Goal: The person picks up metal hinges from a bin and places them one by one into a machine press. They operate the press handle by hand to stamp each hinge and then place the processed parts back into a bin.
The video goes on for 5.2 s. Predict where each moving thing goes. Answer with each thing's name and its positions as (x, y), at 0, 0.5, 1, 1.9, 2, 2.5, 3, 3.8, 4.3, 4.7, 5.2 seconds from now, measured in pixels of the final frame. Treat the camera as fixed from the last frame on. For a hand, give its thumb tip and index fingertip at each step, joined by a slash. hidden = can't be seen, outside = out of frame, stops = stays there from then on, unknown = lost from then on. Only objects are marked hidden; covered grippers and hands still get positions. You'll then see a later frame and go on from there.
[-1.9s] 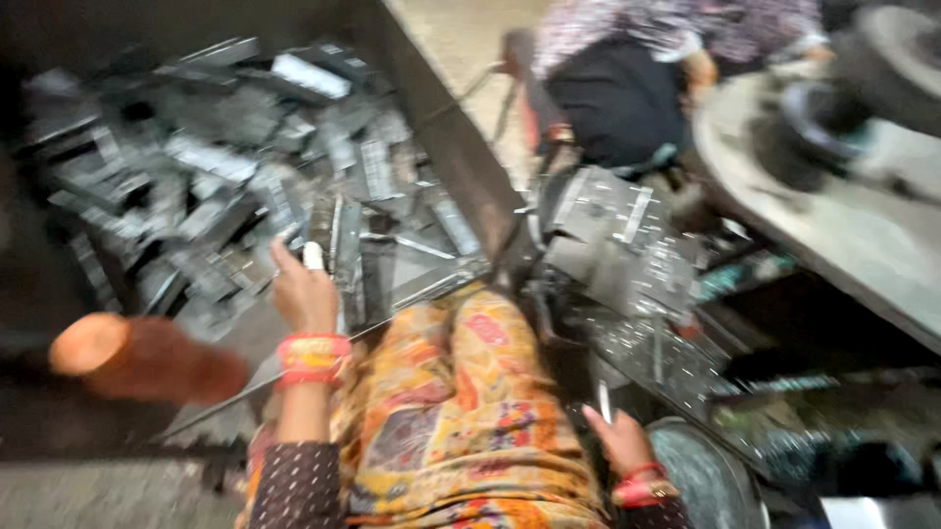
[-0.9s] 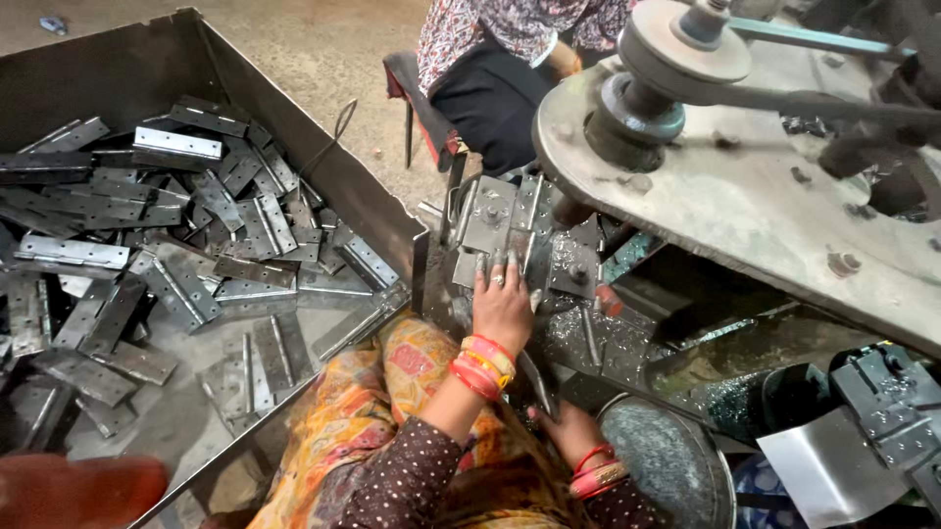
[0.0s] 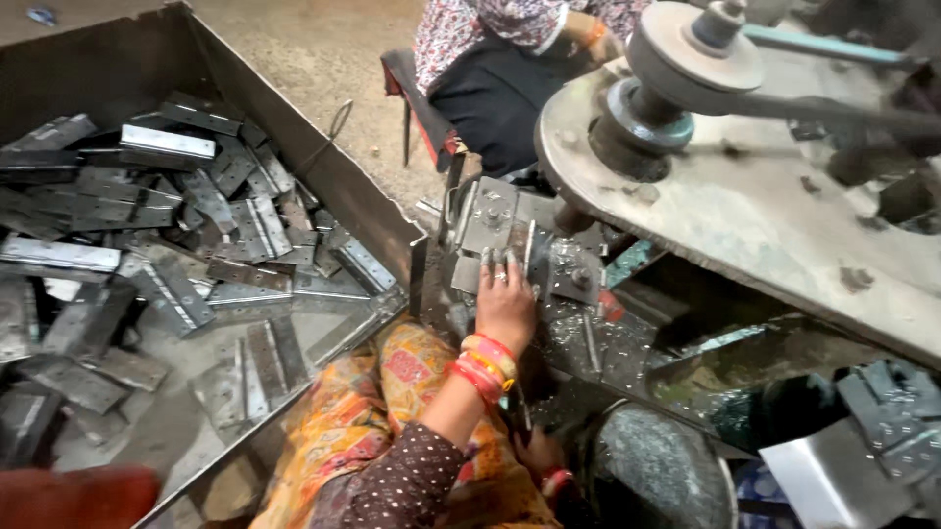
steel hinge: (525, 253) (516, 238) (531, 232) (526, 326) (524, 296) (504, 276) (519, 286) (516, 276) (523, 253) (521, 251) (528, 245)
left hand: (532, 289)/(515, 265) (521, 272)/(509, 254) (522, 275)/(519, 263) (523, 357)/(524, 342) (532, 346)/(531, 332) (501, 282)/(494, 265) (529, 313)/(514, 294) (519, 302)/(512, 281) (525, 287)/(515, 263) (520, 292)/(512, 277) (522, 303)/(517, 290)
right hand: (509, 426)/(529, 427) (500, 432)/(517, 434) (530, 436)/(542, 442) (522, 426)/(534, 428) (520, 424)/(532, 430) (521, 427)/(530, 431) (517, 430)/(533, 437) (499, 436)/(514, 433) (518, 432)/(538, 441) (512, 429)/(525, 435) (504, 435)/(520, 442)

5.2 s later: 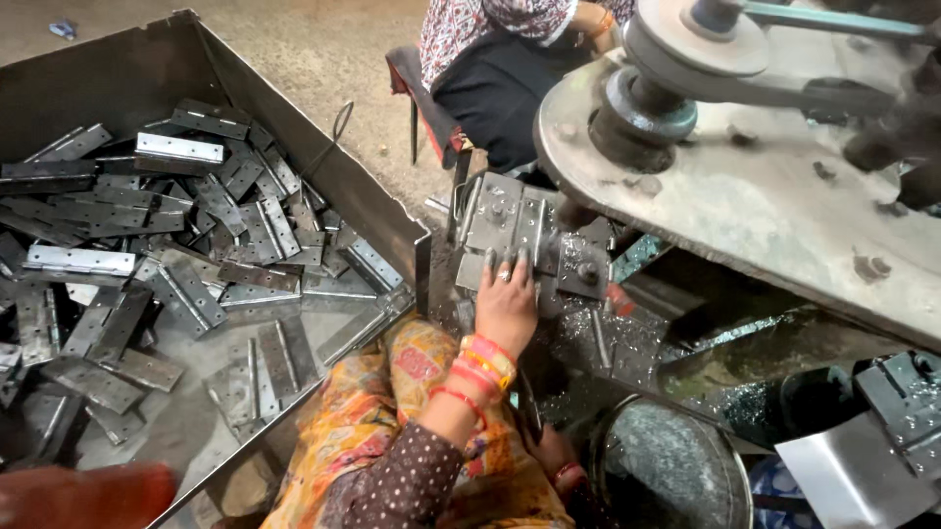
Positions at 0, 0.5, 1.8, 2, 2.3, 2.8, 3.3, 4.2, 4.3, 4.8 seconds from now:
steel hinge: (538, 235) (537, 212) (535, 221) (535, 217) (520, 198) (541, 211) stops
steel hinge: (254, 378) (254, 378) (254, 378) (254, 378) (254, 378) (254, 378) (217, 379) (284, 312) (354, 273) (496, 276)
bent metal press handle: (532, 416) (539, 407) (548, 391) (541, 395) (518, 400) (531, 408) (555, 387) (548, 393) (548, 391) (551, 398)
left hand: (531, 293)/(526, 280) (528, 267)/(525, 257) (533, 263)/(525, 248) (532, 257)/(525, 245) (518, 250)/(512, 240) (530, 261)/(524, 249) (266, 356)/(256, 351) (286, 310)/(278, 289) (355, 285)/(349, 256) (514, 300)/(485, 280)
right hand: (516, 424)/(534, 432) (527, 421)/(536, 422) (535, 409)/(553, 415) (532, 415)/(550, 427) (523, 420)/(540, 422) (518, 420)/(535, 423) (543, 401)/(564, 421) (533, 406)/(548, 411) (538, 410)/(553, 416) (537, 413)/(558, 415)

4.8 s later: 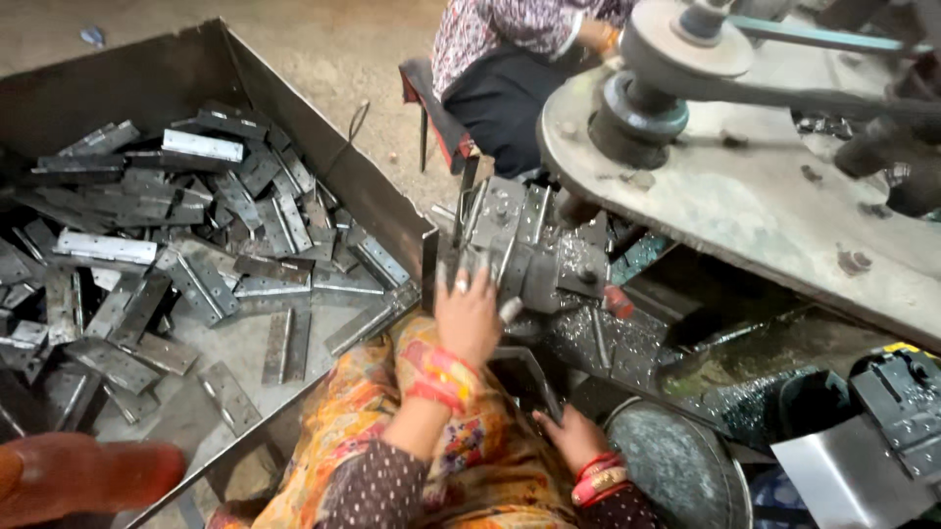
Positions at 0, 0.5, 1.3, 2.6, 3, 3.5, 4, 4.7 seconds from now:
steel hinge: (497, 272) (528, 262) (530, 245) (541, 216) (533, 271) (538, 245) (521, 282) (525, 257)
bent metal press handle: (550, 400) (542, 399) (528, 413) (530, 415) (544, 397) (544, 397) (547, 402) (534, 404)
left hand: (515, 299)/(487, 279) (530, 299)/(524, 276) (531, 284)/(524, 260) (529, 263)/(527, 250) (525, 317)/(523, 301) (550, 288)/(548, 275) (535, 314)/(507, 284) (528, 291)/(522, 271)
right hand: (536, 413)/(557, 416) (530, 416)/(549, 420) (517, 421)/(530, 416) (517, 423)/(534, 429) (532, 412)/(547, 416) (532, 412)/(542, 422) (532, 418)/(549, 422) (523, 418)/(536, 422)

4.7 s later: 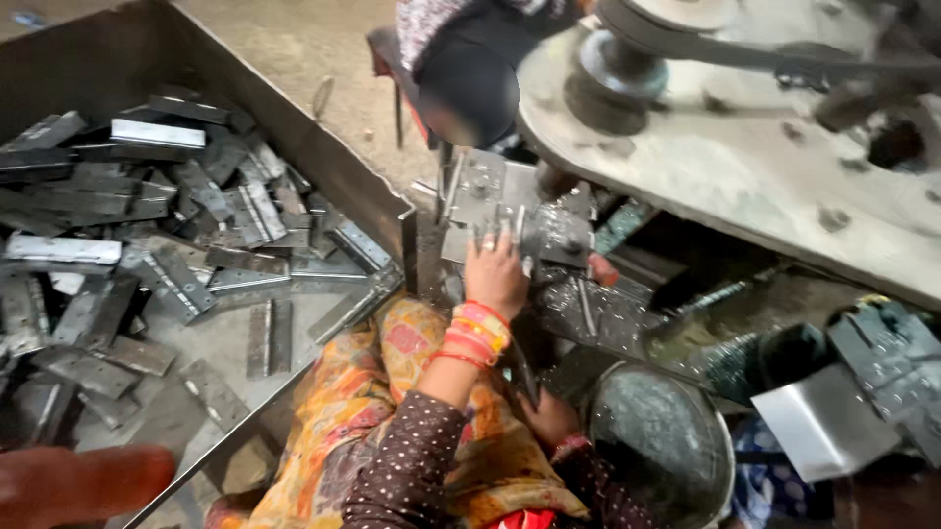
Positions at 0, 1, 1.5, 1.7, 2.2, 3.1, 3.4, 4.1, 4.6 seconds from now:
steel hinge: (516, 238) (523, 229) (525, 231) (530, 209) (525, 200) (530, 190) stops
dark steel hinge: (271, 336) (271, 336) (271, 336) (271, 336) (271, 336) (271, 336) (253, 325) (281, 326) (289, 316)
bent metal press handle: (529, 384) (539, 385) (539, 394) (530, 398) (534, 388) (537, 386) (556, 371) (546, 370) (546, 367)
left hand: (520, 272)/(513, 252) (528, 261)/(513, 245) (521, 273)/(517, 253) (528, 252)/(523, 240) (518, 249)/(517, 240) (505, 266)/(502, 247) (286, 327)/(257, 317) (282, 334)/(268, 319) (272, 328)/(260, 316)
right hand: (519, 397)/(532, 400) (532, 405)/(547, 411) (527, 406)/(548, 413) (518, 404)/(535, 407) (527, 411)/(544, 417) (516, 399)/(534, 407) (541, 387)/(557, 404) (531, 383)/(548, 399) (537, 386)/(552, 398)

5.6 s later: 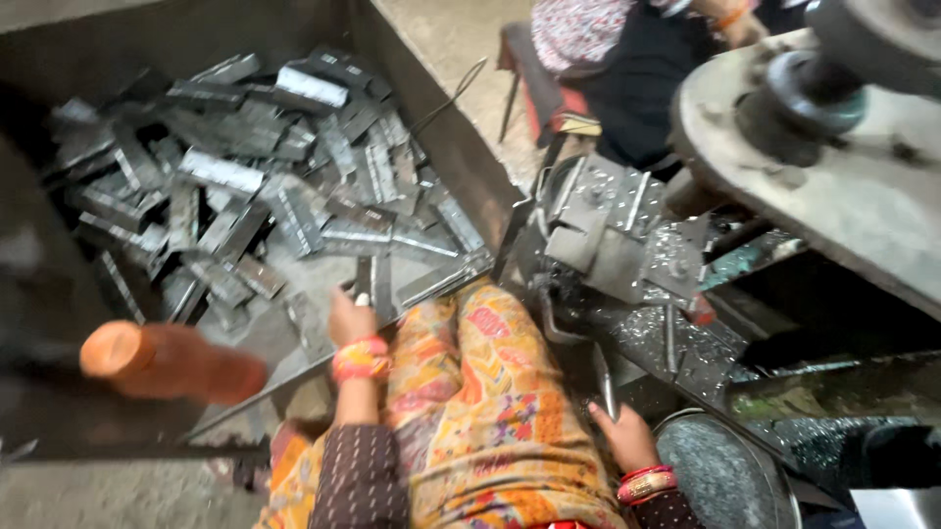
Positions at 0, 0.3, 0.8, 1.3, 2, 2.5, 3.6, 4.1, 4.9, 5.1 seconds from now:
steel hinge: (635, 203) (635, 203) (635, 203) (635, 203) (649, 180) (648, 177) hidden hidden hidden hidden
dark steel hinge: (373, 287) (462, 173) (556, 191) (591, 242) (629, 249) (623, 254) (631, 243) (643, 224) (643, 209) (626, 258)
bent metal press handle: (607, 391) (605, 393) (599, 398) (598, 394) (594, 396) (601, 389) (577, 413) (579, 408) (586, 409) (597, 398)
left hand: (362, 292)/(352, 281) (440, 206)/(436, 178) (522, 212)/(521, 187) (595, 274)/(571, 236) (622, 284)/(614, 262) (612, 293)/(605, 281) (617, 285)/(608, 268) (616, 274)/(618, 260) (619, 251)/(622, 236) (605, 307)/(603, 290)
right hand: (593, 406)/(603, 419) (593, 411)/(599, 413) (587, 413)/(592, 423) (583, 409)/(595, 420) (581, 410)/(592, 424) (588, 406)/(604, 415) (561, 414)/(568, 420) (566, 416)/(576, 420) (572, 419)/(584, 429) (582, 412)/(594, 427)

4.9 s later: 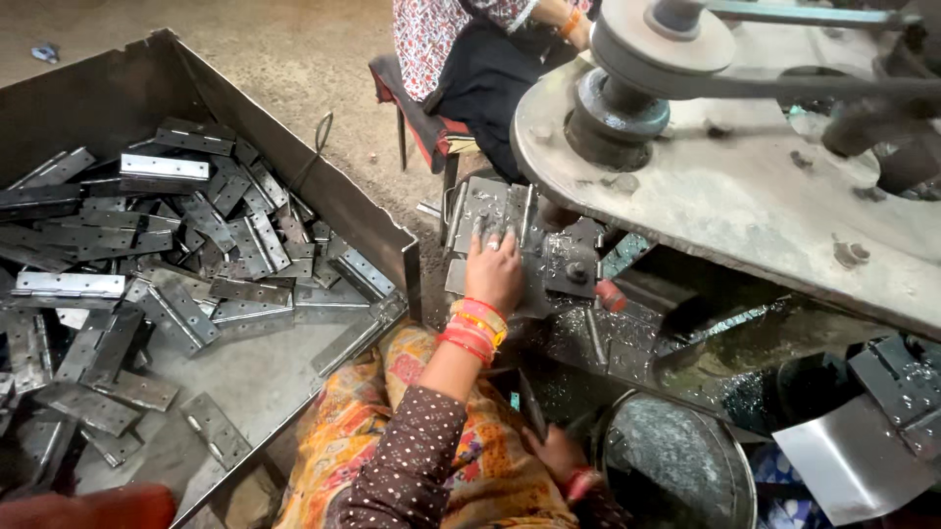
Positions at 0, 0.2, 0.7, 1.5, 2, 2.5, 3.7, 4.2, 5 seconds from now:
dark steel hinge: (523, 217) (514, 268) (520, 246) (518, 270) (515, 270) (521, 271) (524, 235) (521, 214) (526, 208)
narrow folded steel hinge: (216, 431) (216, 431) (216, 431) (216, 431) (216, 431) (216, 431) (216, 431) (216, 431) (151, 458)
bent metal press handle: (534, 411) (539, 398) (537, 399) (540, 401) (531, 412) (526, 413) (528, 411) (528, 404) (548, 390)
left hand: (515, 259)/(516, 244) (513, 317)/(508, 301) (535, 299)/(535, 296) (524, 309)/(509, 290) (513, 310)/(503, 289) (515, 318)/(509, 298) (514, 283)/(513, 272) (511, 262)/(508, 250) (201, 411)/(186, 415)
right hand: (523, 425)/(537, 431) (527, 417)/(544, 427) (528, 418)/(543, 424) (529, 422)/(547, 431) (519, 425)/(532, 426) (514, 426)/(528, 420) (512, 423)/(531, 424) (520, 425)/(540, 430) (537, 410)/(557, 428)

